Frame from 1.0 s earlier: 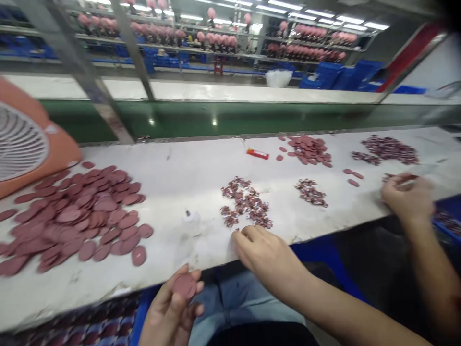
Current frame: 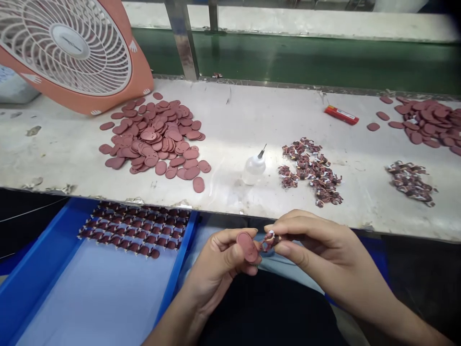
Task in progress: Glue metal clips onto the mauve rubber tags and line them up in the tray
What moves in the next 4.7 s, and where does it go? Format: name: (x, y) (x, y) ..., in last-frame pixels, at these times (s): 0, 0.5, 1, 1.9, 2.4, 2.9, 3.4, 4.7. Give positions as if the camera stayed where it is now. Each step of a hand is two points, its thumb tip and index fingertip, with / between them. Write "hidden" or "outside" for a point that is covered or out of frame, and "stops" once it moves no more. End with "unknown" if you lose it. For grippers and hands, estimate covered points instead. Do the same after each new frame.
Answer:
mauve oval rubber tag: (247, 247) (252, 250) (251, 250) (251, 254) (243, 247) (234, 249) (231, 225) (152, 262)
small brown and white clip: (270, 240) (261, 246) (258, 254) (258, 263) (250, 248) (242, 252) (232, 234) (152, 265)
left hand: (246, 245)/(254, 238) (250, 248)/(260, 246) (248, 251)/(261, 248) (248, 251)/(262, 260) (238, 242)/(251, 244) (226, 245)/(249, 246) (221, 243)/(220, 238) (156, 266)/(158, 267)
right hand: (275, 243)/(267, 236) (271, 247)/(262, 246) (272, 250)/(261, 253) (278, 258)/(263, 261) (261, 261)/(249, 233) (253, 251)/(239, 250) (247, 237)/(236, 232) (235, 251)/(229, 251)

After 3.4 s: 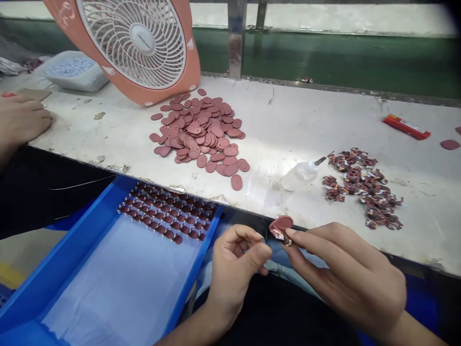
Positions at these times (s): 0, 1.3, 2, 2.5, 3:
mauve oval rubber tag: (281, 227) (177, 245) (181, 245) (181, 244) hidden
small brown and white clip: (282, 236) (177, 248) (181, 248) (181, 247) hidden
left hand: (270, 243)/(262, 238) (180, 249)/(181, 250) (182, 247)/(182, 248) (182, 248)/(181, 246) (243, 217)/(242, 191)
right hand: (298, 243)/(290, 236) (276, 254)/(272, 253) (283, 249)/(278, 246) (290, 243)/(287, 241) (289, 195)/(315, 164)

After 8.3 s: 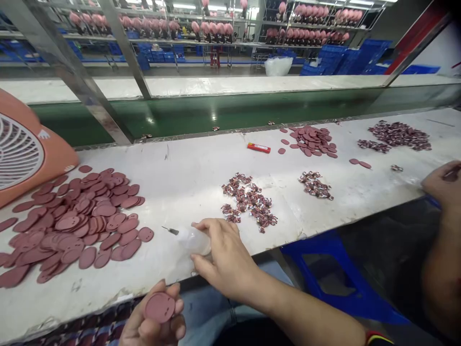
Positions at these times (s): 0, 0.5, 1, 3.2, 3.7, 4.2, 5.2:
clear glue bottle with needle tip: (192, 243) (206, 248) stops
mauve oval rubber tag: hidden hidden (179, 305) (202, 329) (210, 316) (208, 308) hidden
small brown and white clip: hidden (261, 222) (266, 223) (208, 344) (216, 328) (214, 317) hidden
right hand: (199, 257)/(197, 231) (275, 227)/(251, 228) (266, 227)/(261, 224) outside/(210, 336) (226, 323)/(213, 333) (221, 317)/(213, 333) (235, 144)/(237, 140)

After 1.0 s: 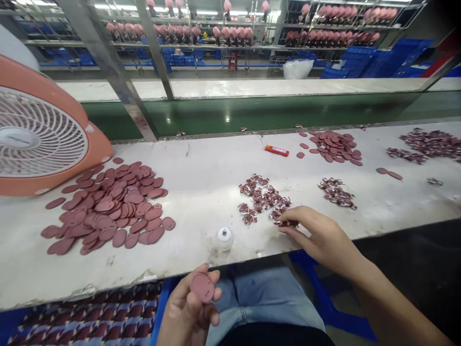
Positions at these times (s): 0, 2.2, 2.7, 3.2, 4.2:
mauve oval rubber tag: (202, 287) (227, 310) (231, 301) (229, 294) hidden
small brown and white clip: (285, 223) (232, 323) (236, 313) (234, 304) hidden
right hand: (284, 226)/(280, 224) (246, 332)/(233, 319) (245, 310)/(234, 317) (242, 303)/(235, 317) (258, 143)/(259, 139)

